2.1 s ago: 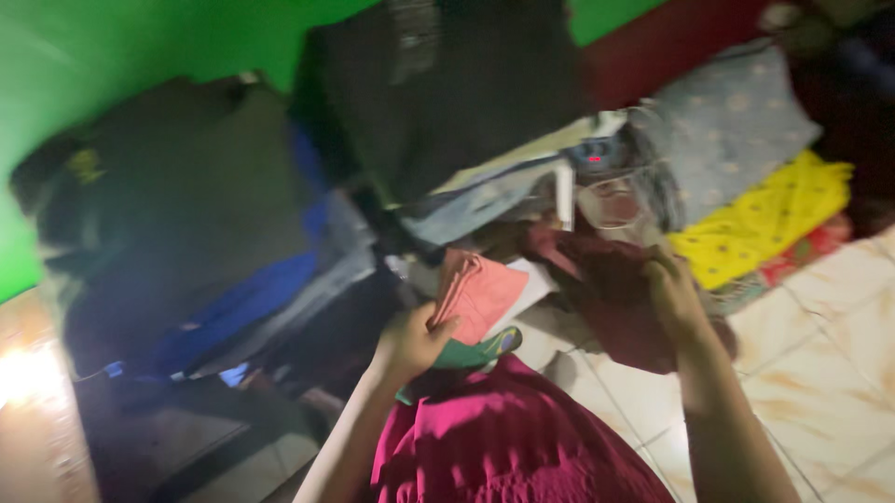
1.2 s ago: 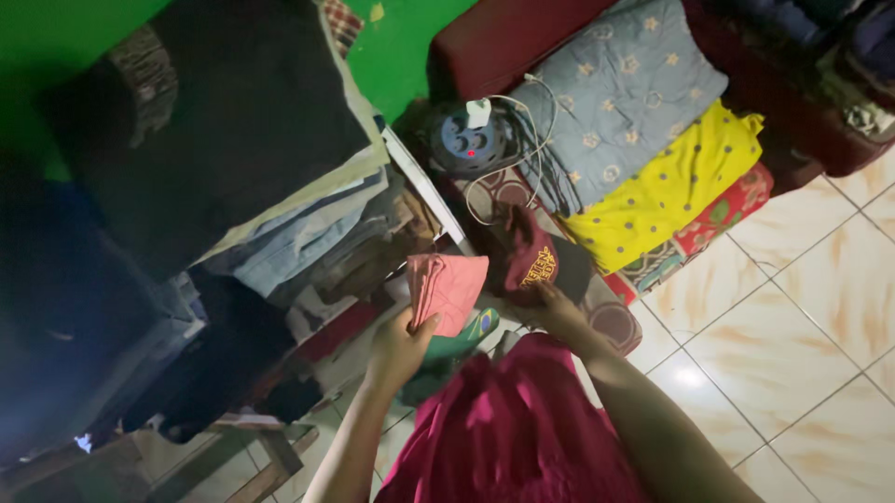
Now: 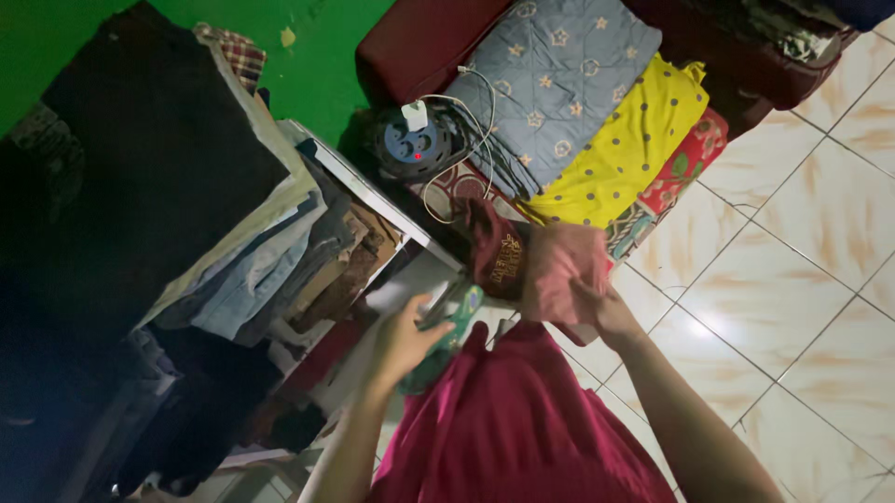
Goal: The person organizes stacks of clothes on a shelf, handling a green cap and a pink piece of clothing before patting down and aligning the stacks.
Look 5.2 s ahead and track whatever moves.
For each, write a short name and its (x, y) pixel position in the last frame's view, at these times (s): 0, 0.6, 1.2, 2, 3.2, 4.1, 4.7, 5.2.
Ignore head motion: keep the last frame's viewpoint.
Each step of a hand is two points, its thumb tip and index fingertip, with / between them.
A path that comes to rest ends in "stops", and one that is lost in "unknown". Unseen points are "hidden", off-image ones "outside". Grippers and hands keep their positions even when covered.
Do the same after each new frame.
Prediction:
green Brazil cap: (436, 349) (433, 356) (425, 365) (426, 383) (400, 377) (274, 464) (229, 484) (229, 483)
folded pink cloth: (565, 274) (640, 288) (578, 291) (597, 280) stops
left hand: (451, 329)/(428, 300) (443, 331)/(429, 318) (439, 336)/(422, 323) (349, 314)/(378, 309) (311, 398)/(325, 379) (262, 482)/(274, 467) outside/(238, 494) outside/(238, 488)
right hand: (583, 294)/(575, 278) (654, 281)/(644, 270) (587, 302)/(624, 294) (467, 307)/(447, 298) (433, 343)/(414, 343) (341, 374)/(343, 370) (297, 353)/(287, 346) (298, 341)/(287, 326)

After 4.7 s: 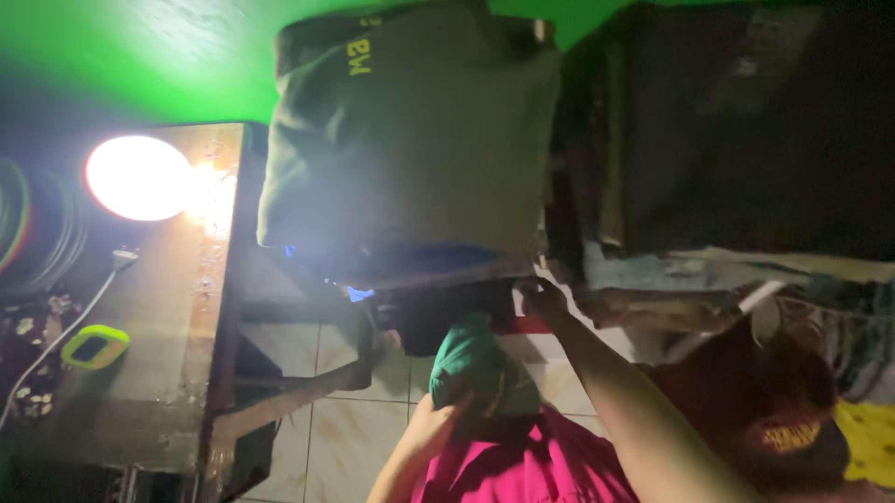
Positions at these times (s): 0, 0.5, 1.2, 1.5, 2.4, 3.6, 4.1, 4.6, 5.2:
green Brazil cap: (478, 370) (473, 367) (471, 369) (476, 372) (570, 408) (688, 445) (851, 434) (790, 420) (829, 443)
maroon cap with yellow lettering: (790, 426) (790, 426) (790, 426) (790, 426) (790, 426) (790, 426) (790, 426) (790, 426) (760, 397)
left hand: (468, 393)/(473, 382) (466, 388)/(470, 374) (462, 383)/(467, 373) (466, 388)/(469, 378) (506, 394)/(508, 359) (633, 377)/(620, 357) (757, 460)/(742, 441) (780, 447)/(771, 424) (796, 476)/(783, 447)
right hand: (525, 292)/(521, 279) (538, 286)/(545, 268) (501, 240)/(506, 230) (519, 248)/(524, 245) (608, 382)/(588, 360) outside/(738, 458) outside/(844, 468) (860, 480)/(794, 467) (819, 418)/(817, 407)

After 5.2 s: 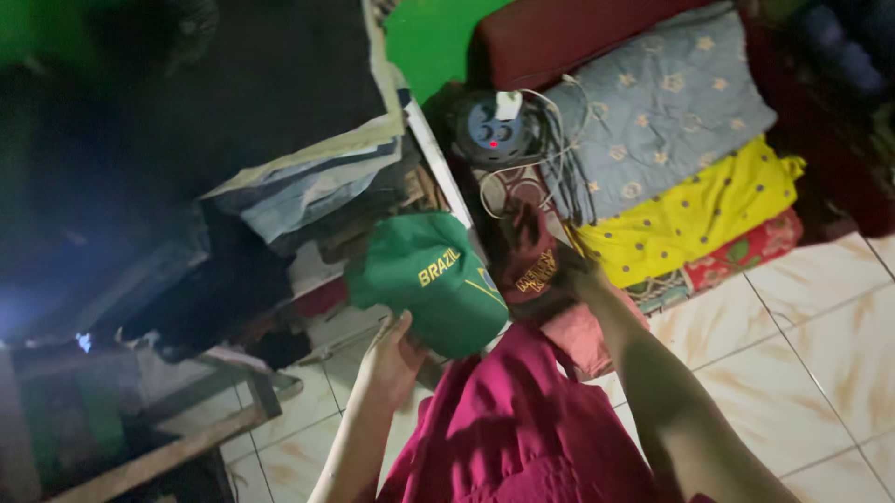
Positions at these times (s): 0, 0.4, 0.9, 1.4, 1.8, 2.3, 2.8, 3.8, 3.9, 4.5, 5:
green Brazil cap: (431, 279) (429, 284) (426, 269) (415, 225) (486, 242) (489, 242) (471, 247) (473, 269) (474, 271) (455, 242) (465, 312)
maroon cap with yellow lettering: (538, 265) (534, 266) (534, 245) (524, 261) hidden hidden hidden hidden hidden hidden hidden
left hand: (404, 314)/(410, 298) (404, 320)/(412, 302) (399, 305)/(415, 289) (387, 277)/(411, 264) (454, 289)/(466, 274) (451, 282)/(451, 294) (438, 287)/(438, 285) (430, 307)/(425, 264) (426, 307)/(428, 272) (378, 300)/(402, 278) (386, 328)/(401, 300)
right hand: (572, 258)/(576, 251) (577, 262)/(571, 261) (585, 261)/(580, 263) (572, 265)/(564, 259) (555, 272)/(547, 257) (577, 278)/(553, 260) (571, 272)/(535, 256) (530, 302)/(520, 260) (514, 302)/(512, 264) (545, 283)/(527, 279) (531, 271)/(507, 254)

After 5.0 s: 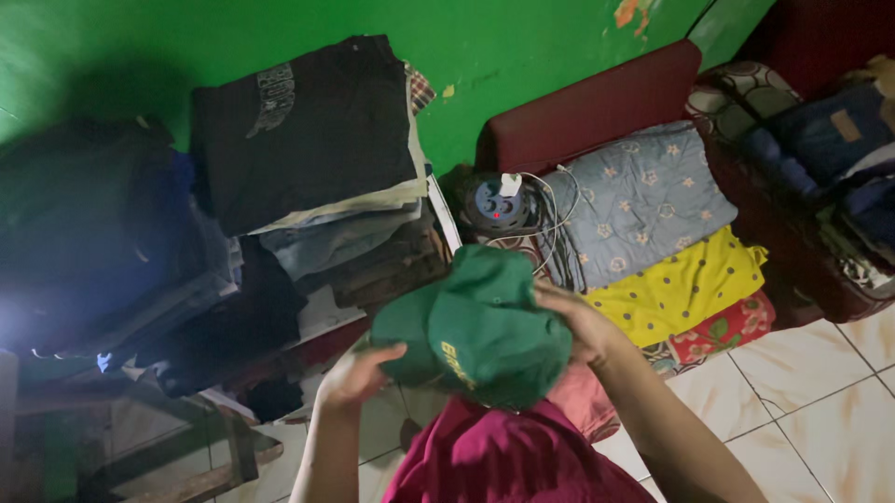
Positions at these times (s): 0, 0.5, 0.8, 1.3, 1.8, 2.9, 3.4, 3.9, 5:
green Brazil cap: (475, 333) (474, 327) (486, 316) (472, 304) (445, 286) (479, 313) (490, 339) (458, 357) (280, 367)
maroon cap with yellow lettering: hidden hidden (517, 395) (524, 368) (511, 319) hidden hidden hidden (332, 369)
left hand: (401, 346)/(414, 323) (409, 324)/(433, 320) (428, 318)/(453, 310) (414, 308)/(443, 302) (387, 300)/(416, 289) (433, 327)/(442, 309) (458, 331)/(461, 315) (411, 346)/(430, 340) (255, 388)/(282, 377)
right hand: (536, 294)/(513, 281) (502, 320)/(479, 324) (504, 318)/(476, 319) (516, 304)/(482, 304) (506, 330)/(504, 318) (562, 277)/(541, 251) (557, 289)/(499, 307) (487, 305)/(460, 323) (280, 416)/(302, 387)

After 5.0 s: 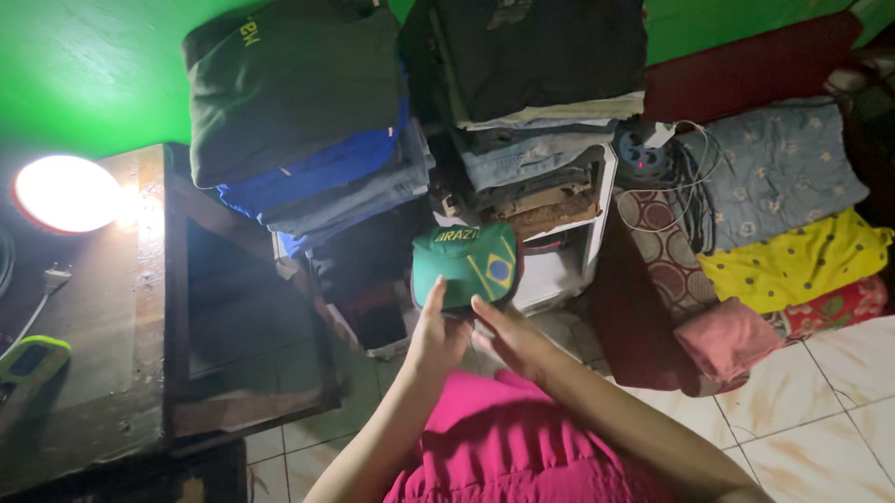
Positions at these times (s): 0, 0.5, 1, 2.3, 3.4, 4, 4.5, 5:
green Brazil cap: (464, 265) (479, 259) (467, 274) (446, 228) (427, 192) (432, 191) (441, 206) (441, 206)
maroon cap with yellow lettering: (516, 274) (515, 286) (514, 298) hidden hidden hidden hidden hidden
left hand: (439, 281)/(458, 278) (469, 295)/(478, 311) (457, 281)/(435, 270) (478, 247)/(436, 243) (435, 225)/(435, 230) (441, 240)/(449, 243) (436, 258)/(439, 257) (415, 309)/(418, 309)
right hand: (478, 305)/(475, 290) (490, 284)/(503, 261) (489, 283)/(483, 261) (480, 256)/(459, 259) (451, 211)/(432, 213) (453, 207)/(432, 213) (469, 244)/(452, 256) (516, 268)/(505, 269)

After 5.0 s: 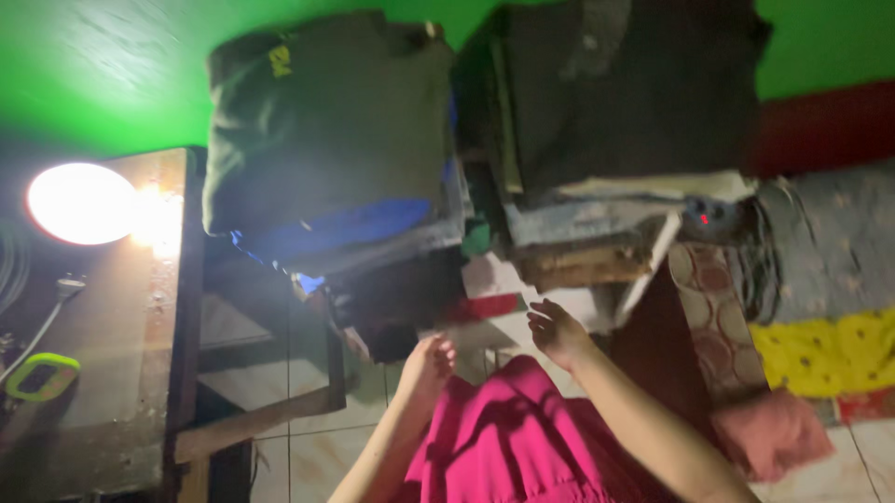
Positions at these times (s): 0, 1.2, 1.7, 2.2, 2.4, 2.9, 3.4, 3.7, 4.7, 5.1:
folded pink cloth: (772, 433) (772, 433) (736, 413) (745, 418) (753, 426) (758, 419) (745, 431) (716, 420) (542, 442) (498, 394)
left hand: (437, 340)/(440, 339) (567, 356)/(567, 354) (678, 390)/(674, 389) (710, 415)/(703, 417) (708, 413)/(700, 416) (732, 409)/(705, 396) (739, 409)/(726, 385) (711, 392)/(692, 371) (502, 429)/(507, 401) (442, 393)/(455, 376)
right hand: (549, 307)/(537, 305) (720, 451)/(721, 446) (776, 450)/(771, 448) (785, 429)/(769, 441) (792, 428)/(780, 435) (812, 421)/(808, 398) (812, 441)/(772, 412) (777, 438)/(732, 412) (612, 424)/(552, 417) (537, 392)/(523, 371)

